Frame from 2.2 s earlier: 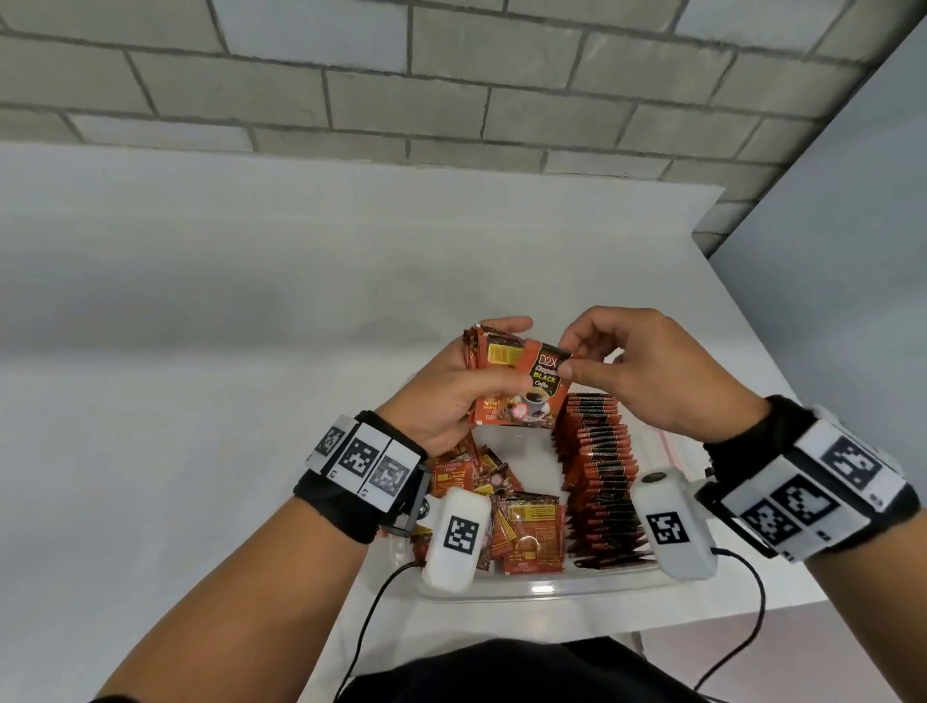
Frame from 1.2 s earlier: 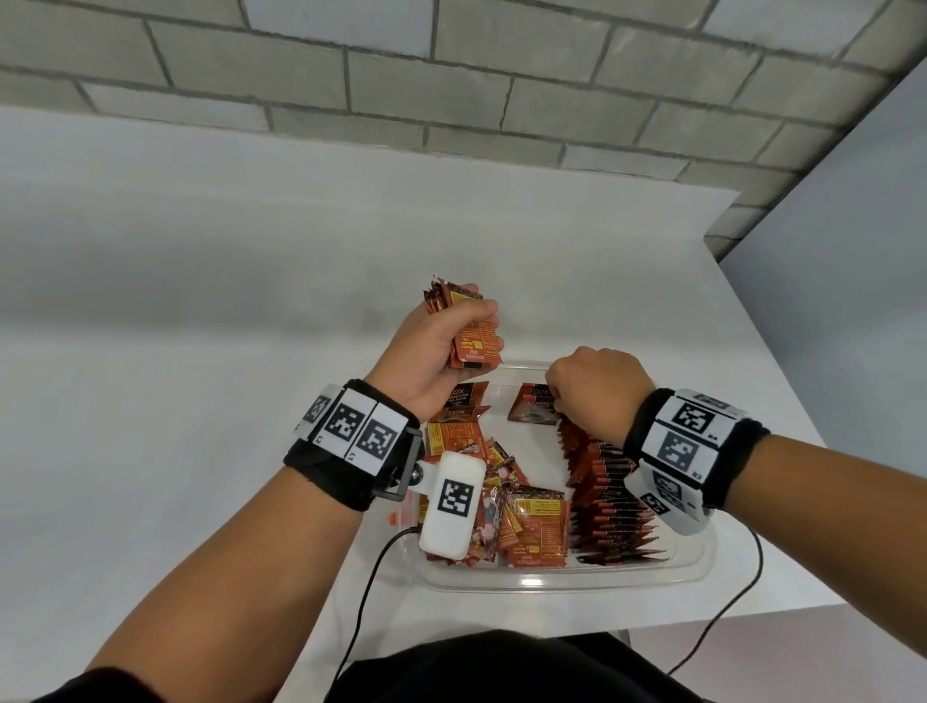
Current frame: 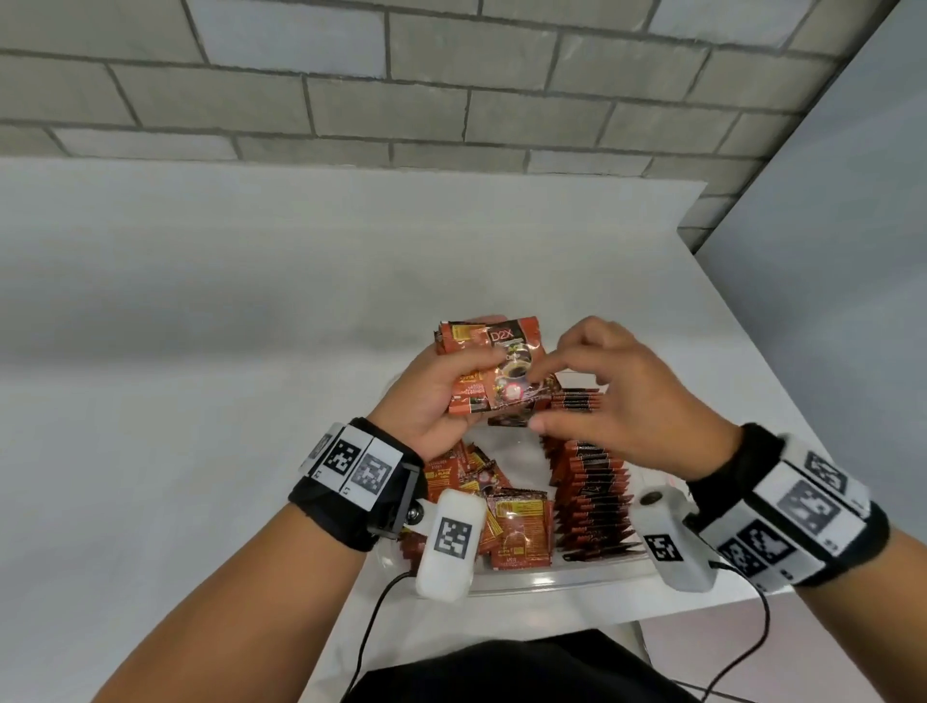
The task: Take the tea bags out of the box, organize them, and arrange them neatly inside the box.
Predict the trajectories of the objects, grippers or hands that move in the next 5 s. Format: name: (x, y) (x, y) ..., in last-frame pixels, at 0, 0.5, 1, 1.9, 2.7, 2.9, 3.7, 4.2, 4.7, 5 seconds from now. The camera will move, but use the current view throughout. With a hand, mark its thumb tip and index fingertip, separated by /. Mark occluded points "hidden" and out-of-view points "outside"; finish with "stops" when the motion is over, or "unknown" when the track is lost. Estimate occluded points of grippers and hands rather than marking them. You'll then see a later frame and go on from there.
stack of orange and black sachets: (466, 362) (463, 360) (428, 346) (433, 347) (475, 362) (477, 362) (458, 346) (455, 338) (458, 351) (457, 351)
orange and black sachet: (503, 364) (514, 377) (508, 406) stops
orange and black sachet: hidden hidden hidden hidden (544, 335) (520, 360) (515, 335) (508, 329) (511, 357) (518, 370)
left hand: (517, 350)/(523, 333) (514, 334)/(516, 334) (455, 306)/(453, 314) (458, 310)/(460, 316) (495, 312)/(513, 326) (512, 352)/(513, 320) (491, 331)/(490, 291) (488, 328)/(482, 288) (495, 348)/(494, 303) (496, 327)/(486, 308)
right hand: (526, 420)/(525, 384) (531, 357)/(515, 326) (527, 402)/(526, 398) (541, 382)/(553, 387) (542, 351)/(562, 334) (537, 394)/(550, 379) (547, 347)/(533, 343) (521, 369)/(513, 344) (524, 334)/(523, 303) (527, 353)/(511, 332)

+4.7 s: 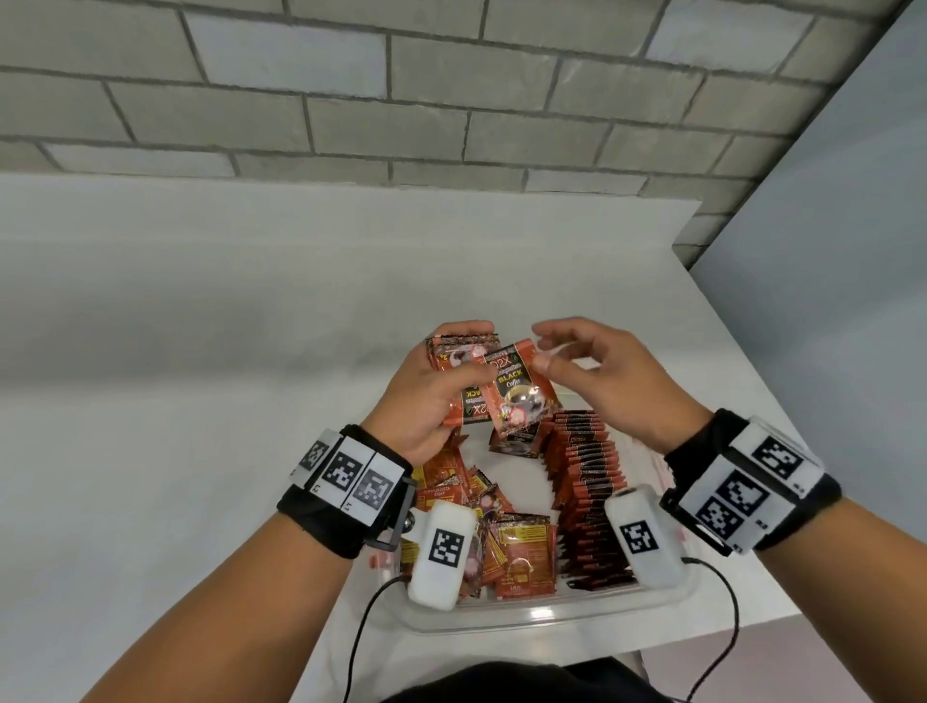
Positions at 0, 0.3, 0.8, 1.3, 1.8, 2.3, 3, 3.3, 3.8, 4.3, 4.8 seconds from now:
stack of orange and black sachets: (462, 377) (461, 377) (442, 360) (441, 362) (450, 367) (456, 378) (464, 375) (467, 379) (468, 372) (423, 348) (415, 347)
orange and black sachet: (519, 387) (525, 399) (512, 432) (508, 433) (510, 434) (516, 441) (516, 441) (516, 441) (516, 441) hidden hidden
orange and black sachet: hidden hidden hidden hidden hidden (489, 386) (516, 363) (518, 357) (527, 352) (515, 440) (509, 438)
left hand: (500, 374)/(498, 329) (501, 354)/(490, 333) (469, 331)/(466, 314) (465, 332)/(464, 315) (461, 328)/(470, 328) (488, 357)/(493, 342) (496, 372)/(500, 330) (501, 376)/(500, 330) (510, 366)/(506, 333) (437, 316)/(442, 312) (428, 316)/(435, 309)
right hand: (529, 361)/(527, 328) (532, 379)/(515, 357) (537, 425)/(541, 425) (541, 414)/(545, 424) (537, 419)/(545, 420) (541, 369)/(538, 367) (529, 385)/(538, 359) (547, 371)/(537, 346) (548, 367)/(545, 354) (532, 441)/(532, 435) (530, 432)/(537, 429)

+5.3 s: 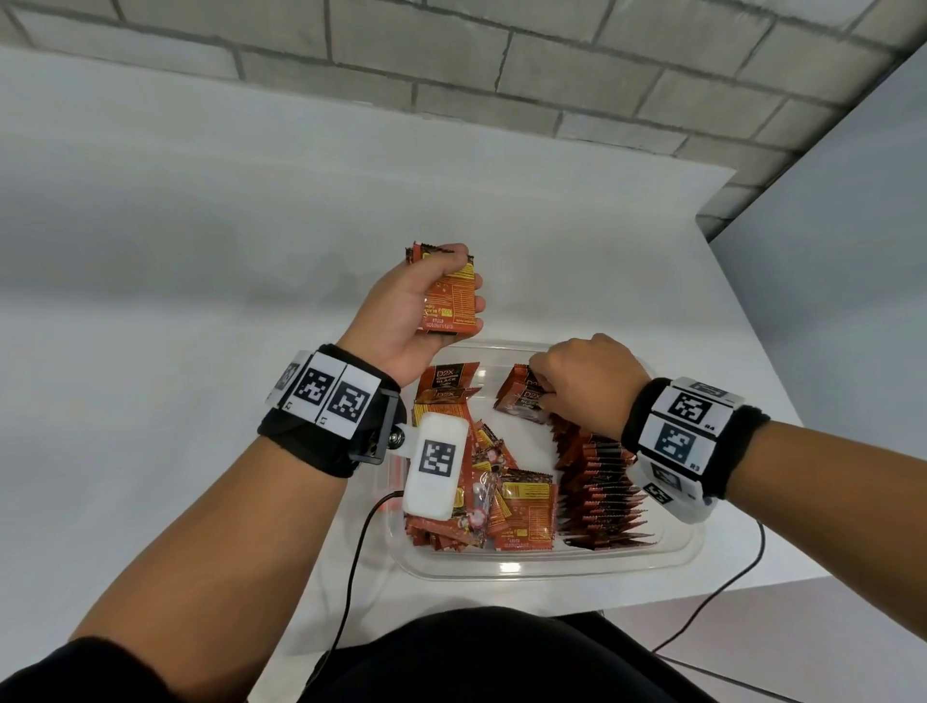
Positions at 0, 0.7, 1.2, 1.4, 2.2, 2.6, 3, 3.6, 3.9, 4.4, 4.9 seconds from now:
stack of orange and black sachets: (446, 291) (461, 304) (500, 352) (504, 340) (463, 315) (463, 319) (465, 317) (471, 322) (484, 325) (500, 347) (505, 352)
orange and black sachet: hidden hidden (547, 326) (547, 315) (555, 391) (522, 399) (523, 397) (526, 400) (531, 402) (542, 412) (542, 412)
orange and black sachet: hidden hidden hidden hidden hidden hidden hidden hidden hidden (541, 344) (563, 313)
left hand: (466, 257)/(472, 253) (470, 277)/(486, 266) (546, 292)/(554, 307) (534, 285)/(540, 296) (509, 293)/(502, 271) (508, 303)/(497, 273) (507, 301)/(498, 273) (496, 297)/(500, 280) (500, 311)/(510, 300) (549, 336)/(556, 321) (541, 331)/(550, 319)
right hand: (544, 385)/(551, 382) (532, 380)/(556, 371) (561, 317)/(571, 296) (559, 330)/(568, 325) (563, 383)/(566, 372) (546, 405)/(553, 402) (546, 395)/(551, 390) (541, 397)/(556, 381) (545, 390)/(559, 371) (565, 334)/(560, 307) (575, 329)/(566, 311)

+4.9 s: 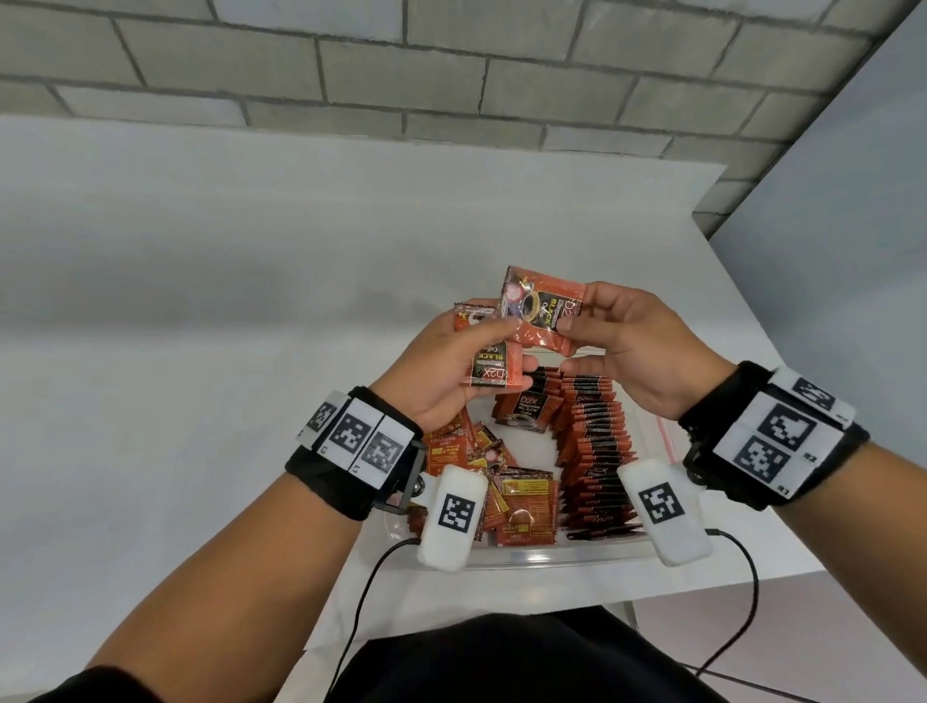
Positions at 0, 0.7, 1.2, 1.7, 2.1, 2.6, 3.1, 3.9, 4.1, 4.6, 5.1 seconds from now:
stack of orange and black sachets: (488, 351) (459, 337) (447, 322) (450, 318) (458, 324) (506, 326) (549, 330) (523, 397) (521, 398) (519, 403) hidden
orange and black sachet: (542, 310) (547, 359) (520, 401) (518, 399) (519, 400) (525, 404) (525, 404) hidden hidden hidden hidden
left hand: (520, 329)/(529, 317) (483, 311)/(487, 298) (469, 294)/(479, 286) (470, 289)/(481, 283) (474, 290)/(486, 290) (507, 311)/(500, 305) (546, 339)/(525, 343) (532, 338)/(510, 365) (526, 332)/(510, 366) (515, 336)/(510, 380) (519, 350)/(534, 389)
right hand: (553, 325)/(544, 308) (566, 349)/(569, 342) (541, 398)/(539, 400) (541, 390)/(541, 396) (526, 394)/(538, 384) (510, 352)/(525, 344) (566, 322)/(564, 304) (543, 415)/(549, 406) (542, 410)/(550, 402) (529, 411)/(536, 385) (538, 434)/(555, 439)

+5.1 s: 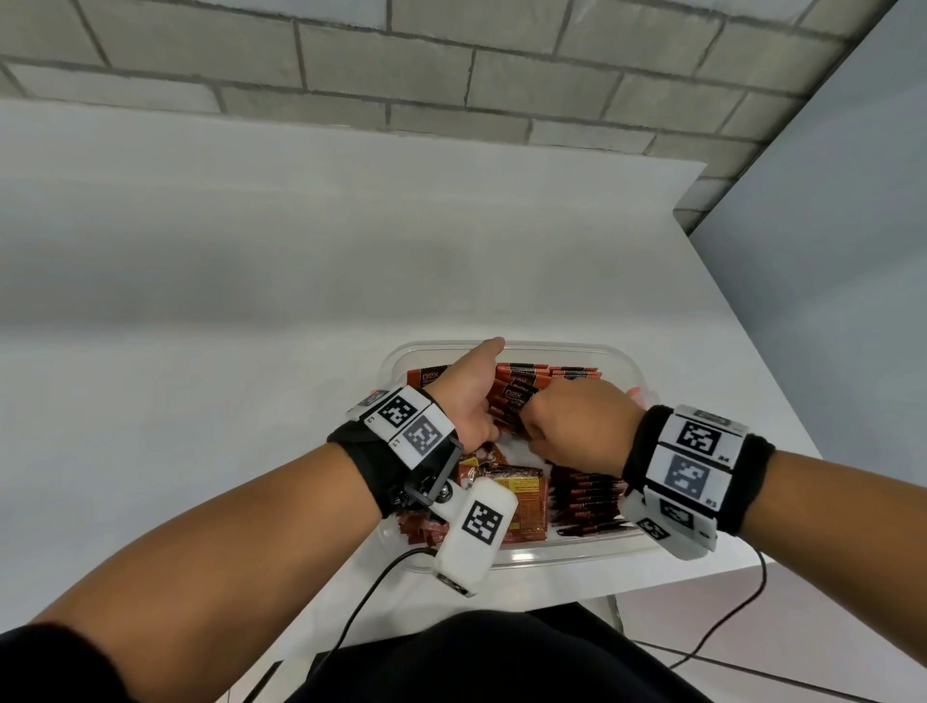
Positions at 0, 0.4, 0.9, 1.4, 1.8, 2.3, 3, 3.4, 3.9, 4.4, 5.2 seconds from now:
bunch of orange sachets with yellow labels: (523, 503) (523, 503) (523, 503) (523, 503) (523, 503) (523, 503) (523, 503) (523, 503) (519, 511) (518, 421) (452, 504)
left hand: (509, 348)/(524, 387) (510, 349)/(516, 387) (513, 343)/(501, 387) (513, 354)/(523, 388) (516, 347)/(494, 382) (514, 348)/(489, 382) (468, 309)/(485, 334) (376, 375)/(375, 357) (390, 392)/(389, 363) stops
right hand: (528, 432)/(545, 436) (542, 390)/(540, 388) (535, 426)/(554, 437) (533, 426)/(550, 436) (534, 439)/(556, 448) (531, 437)/(557, 446) (507, 448)/(522, 452) (504, 479)/(514, 465) (512, 502)/(497, 470) (504, 391)/(503, 395) (441, 492)/(437, 439)

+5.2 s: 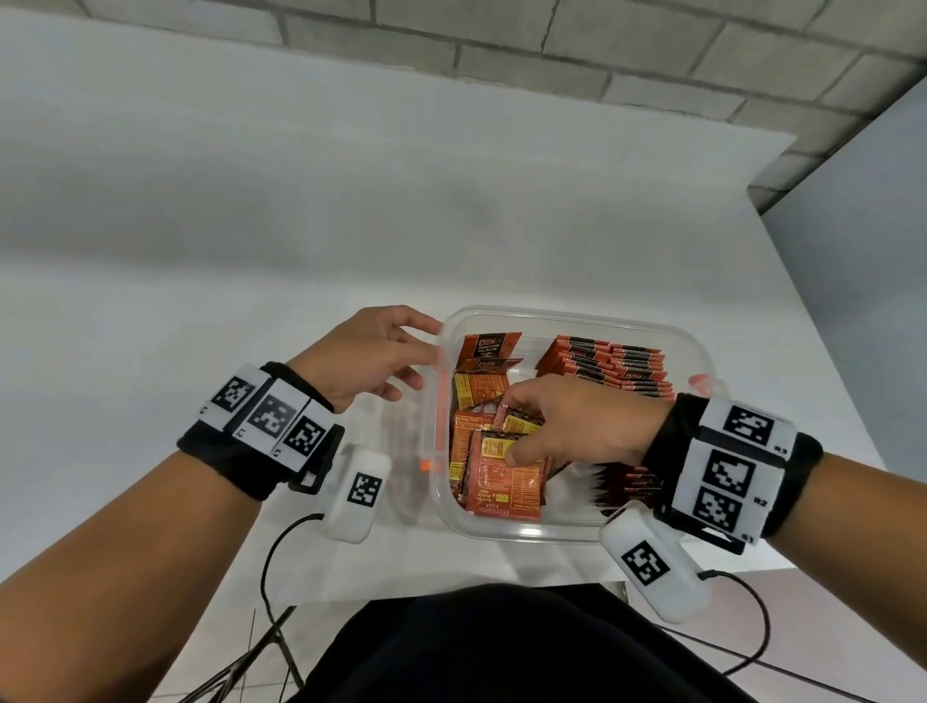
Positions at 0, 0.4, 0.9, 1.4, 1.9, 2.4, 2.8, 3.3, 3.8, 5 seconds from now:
bunch of orange sachets with yellow labels: (504, 474) (505, 474) (613, 330) (634, 296) (662, 329) (665, 349) (661, 342) (674, 356) (692, 333) (672, 380)
left hand: (448, 355)/(445, 331) (446, 352)/(445, 327) (573, 281)/(577, 272) (623, 296)/(637, 298) (615, 353)/(626, 329) (621, 338)/(635, 329) (626, 348)/(633, 318) (622, 335)/(637, 327) (645, 336)/(647, 297) (667, 346)/(675, 345)
right hand: (496, 462)/(490, 407) (492, 477)/(465, 424) (599, 342)/(576, 296) (626, 303)/(651, 226) (679, 321)/(682, 302) (668, 357)/(657, 319) (665, 348)/(649, 329) (673, 354)/(661, 325) (688, 341)/(668, 318) (589, 430)/(636, 250)

